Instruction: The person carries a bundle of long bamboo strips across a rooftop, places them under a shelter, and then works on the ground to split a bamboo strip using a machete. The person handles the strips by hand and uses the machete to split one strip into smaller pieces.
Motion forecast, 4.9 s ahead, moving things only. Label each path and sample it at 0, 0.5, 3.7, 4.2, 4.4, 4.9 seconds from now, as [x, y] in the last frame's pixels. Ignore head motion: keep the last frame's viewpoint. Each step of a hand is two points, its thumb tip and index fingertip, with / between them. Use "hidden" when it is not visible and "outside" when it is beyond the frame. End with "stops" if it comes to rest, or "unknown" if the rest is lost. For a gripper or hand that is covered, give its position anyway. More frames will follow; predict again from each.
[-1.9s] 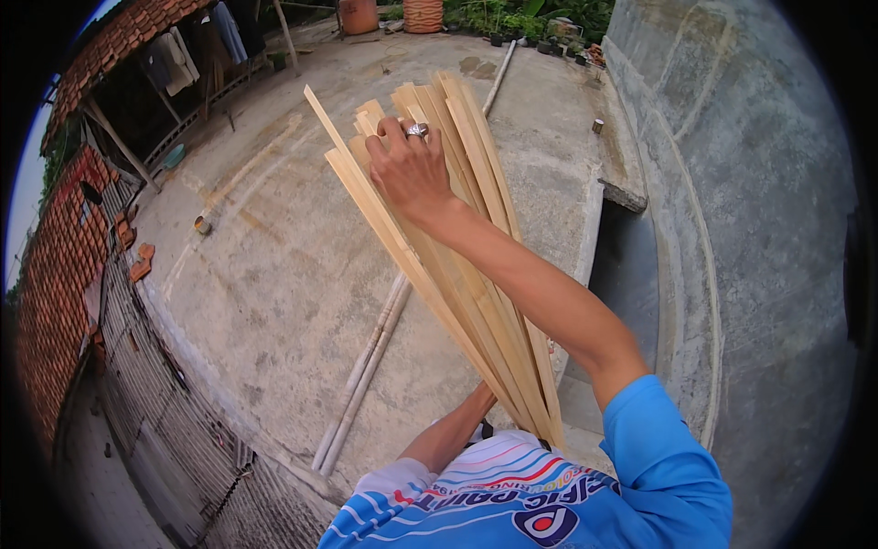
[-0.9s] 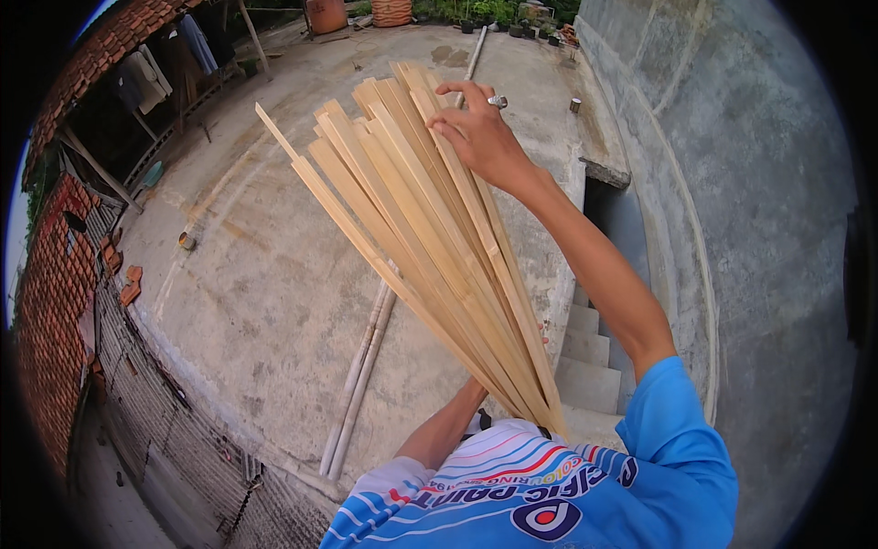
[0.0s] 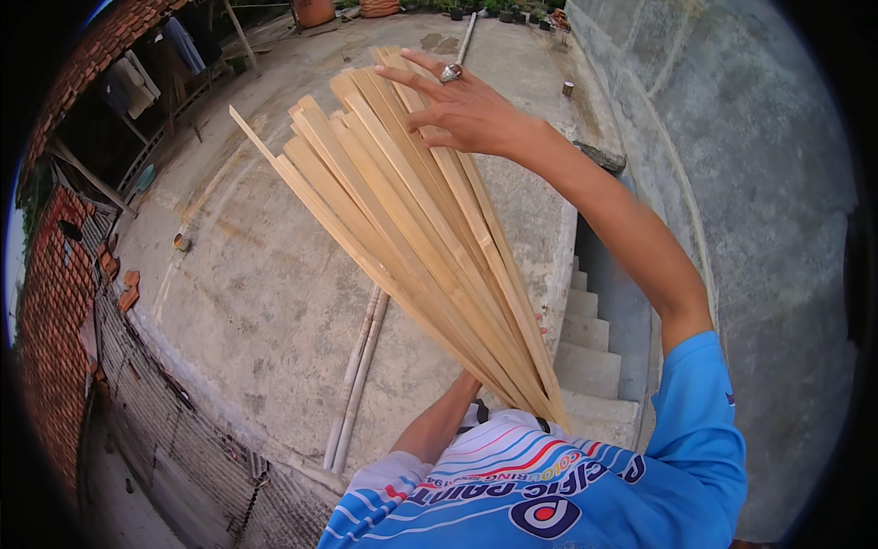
bundle of long bamboo strips: [450, 279] [452, 278] [468, 317] [473, 331] [480, 332] [482, 341]
right hand: [424, 135]/[420, 130] [386, 81]/[382, 77] [506, 269]/[507, 262] [575, 275]/[572, 273] [563, 338]/[558, 337] [529, 383]/[530, 392]

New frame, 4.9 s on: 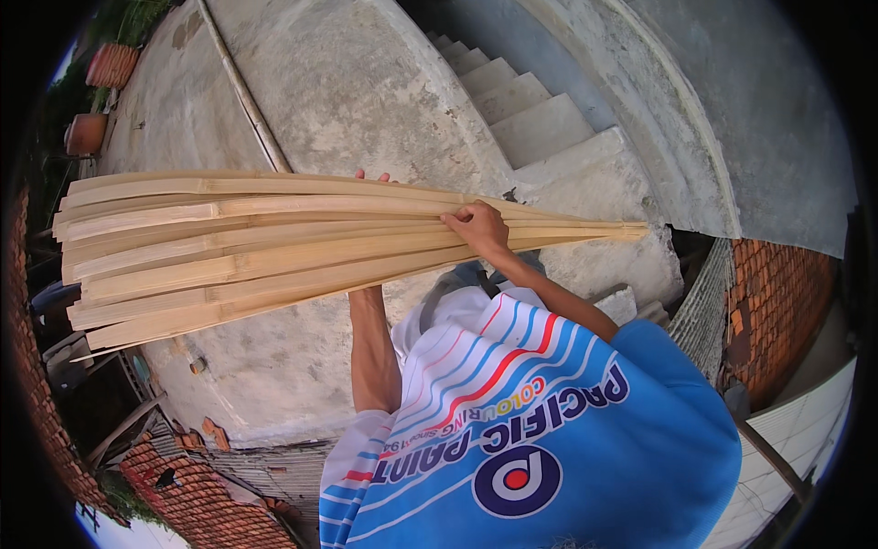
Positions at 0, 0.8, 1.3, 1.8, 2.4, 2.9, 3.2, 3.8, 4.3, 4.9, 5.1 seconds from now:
bundle of long bamboo strips: [357, 233] [359, 231] [361, 240] [362, 245] [294, 265] [282, 272] [284, 268] [274, 276] [260, 282] [277, 287] [285, 277]
right hand: [446, 218]/[459, 221] [468, 195]/[473, 194] [467, 193]/[470, 193] [472, 200]/[475, 198] [299, 204]/[293, 197] [255, 188]/[248, 181] [258, 218]/[251, 215] [181, 216]/[176, 211] [136, 221]/[137, 210] [233, 252]/[212, 248] [254, 249]/[236, 249]

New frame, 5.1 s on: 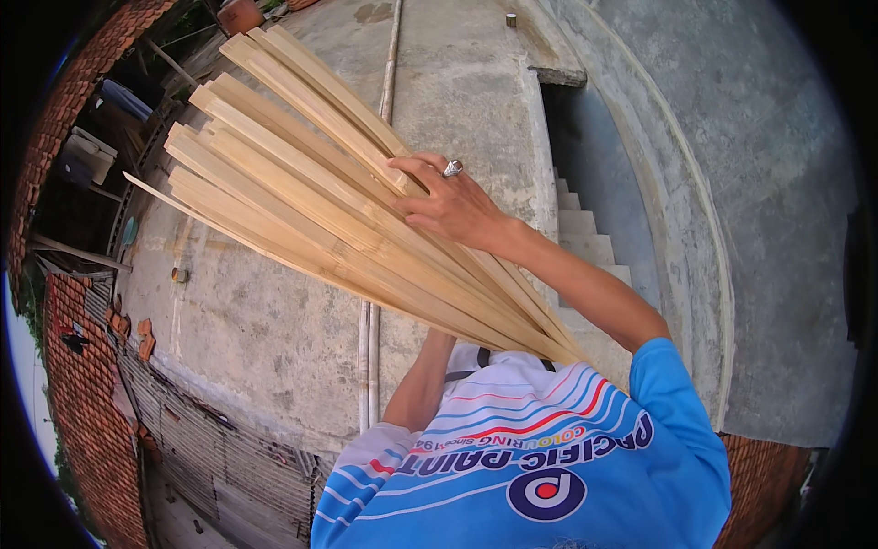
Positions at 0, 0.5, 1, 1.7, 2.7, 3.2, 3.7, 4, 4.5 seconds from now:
bundle of long bamboo strips: [423, 261] [414, 265] [409, 262] [398, 244] [412, 247] [421, 256] stops
right hand: [414, 222]/[404, 208] [394, 234]/[396, 226] [363, 152]/[367, 151] [303, 262]/[304, 252] [392, 288]/[401, 284] [446, 212]/[442, 198] [470, 188]/[470, 181] [459, 244]/[461, 228] [429, 210]/[432, 204]

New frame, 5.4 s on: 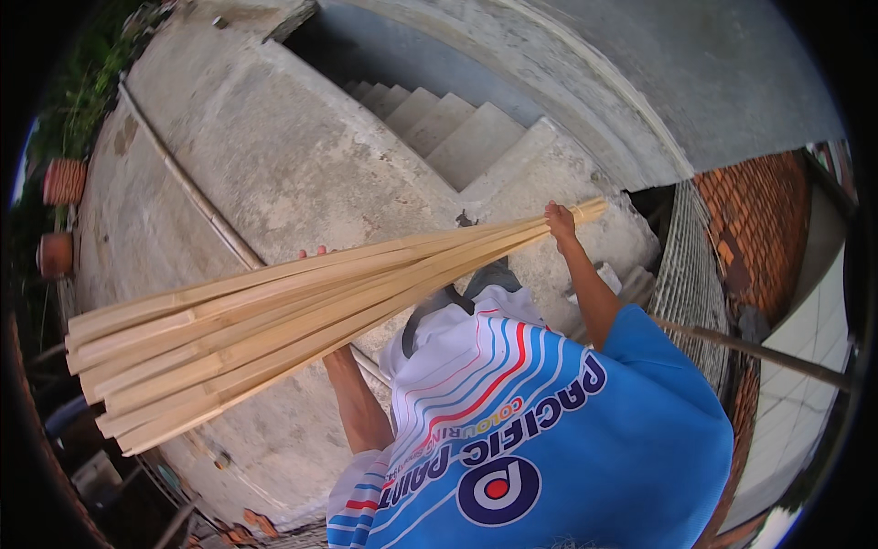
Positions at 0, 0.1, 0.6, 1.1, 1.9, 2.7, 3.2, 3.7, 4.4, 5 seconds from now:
bundle of long bamboo strips: [336, 296] [342, 293] [417, 287] [400, 264] [315, 289] [308, 383] [260, 365] [253, 359] [186, 307] [171, 334]
left hand: [288, 292]/[303, 257] [284, 282]/[302, 244] [307, 262]/[336, 222] [89, 294]/[97, 225] [218, 279]/[241, 228] [329, 400]/[315, 395] [247, 381]/[252, 371] [234, 370]/[246, 352] [168, 322]/[182, 308] [156, 352]/[158, 365]
right hand: [545, 200]/[542, 208] [562, 231]/[556, 242] [530, 228]/[511, 230] [455, 237]/[437, 245] [450, 263]/[450, 246] [352, 299]/[380, 315] [299, 303]/[339, 304] [285, 302]/[309, 323] [186, 273]/[209, 290] [163, 314]/[180, 328]

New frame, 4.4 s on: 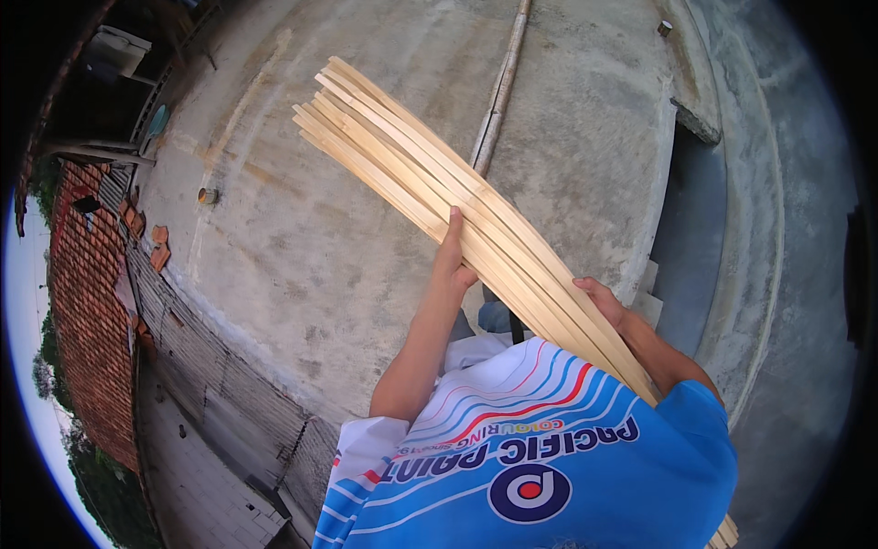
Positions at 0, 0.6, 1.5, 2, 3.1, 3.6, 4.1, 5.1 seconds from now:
bundle of long bamboo strips: [501, 254] [419, 193] [334, 103] [341, 71] [324, 62] [340, 71] [331, 79] [315, 69]
left hand: [456, 210]/[472, 213] [372, 161]/[343, 158] [259, 106]/[262, 112] [288, 81]/[286, 82] [254, 114]/[256, 118] [255, 117]/[269, 118] [252, 122]/[258, 121] [243, 118]/[255, 117]
right hand: [572, 285]/[542, 301] [461, 191]/[443, 217] [350, 87]/[355, 116] [350, 52]/[353, 79] [355, 42]/[362, 65] [413, 37]/[427, 61] [407, 40]/[426, 62] [404, 36]/[422, 58]

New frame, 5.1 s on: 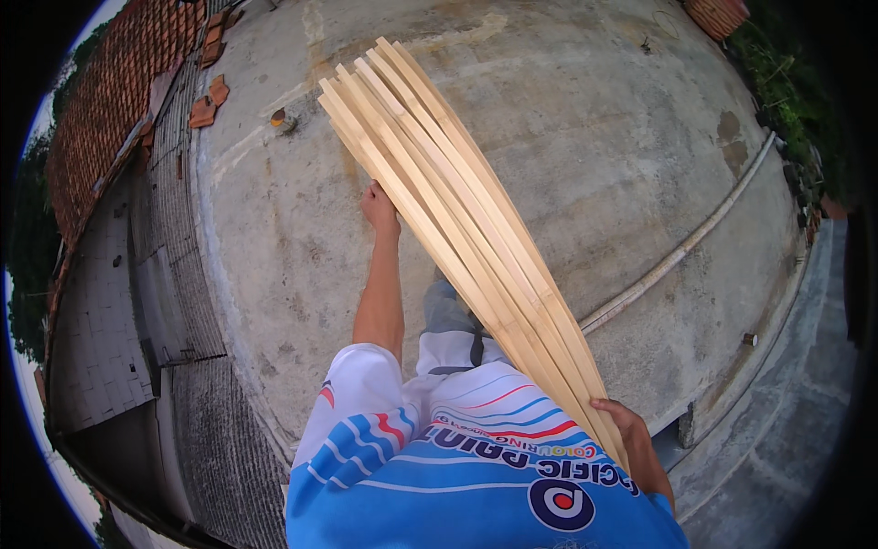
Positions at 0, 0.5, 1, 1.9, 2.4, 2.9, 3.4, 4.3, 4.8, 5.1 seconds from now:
left hand: [371, 179]/[386, 186] [335, 175]/[345, 184] [367, 143]/[363, 148] [374, 129]/[380, 125] [392, 116]/[396, 115] [393, 102]/[386, 106] [294, 82]/[311, 93] [368, 107]/[370, 111] [378, 115]/[373, 104] [367, 113]/[369, 107]
right hand: [590, 403]/[577, 402] [586, 404]/[576, 398] [583, 405]/[574, 390] [584, 397]/[574, 386] [579, 402]/[570, 387] stops

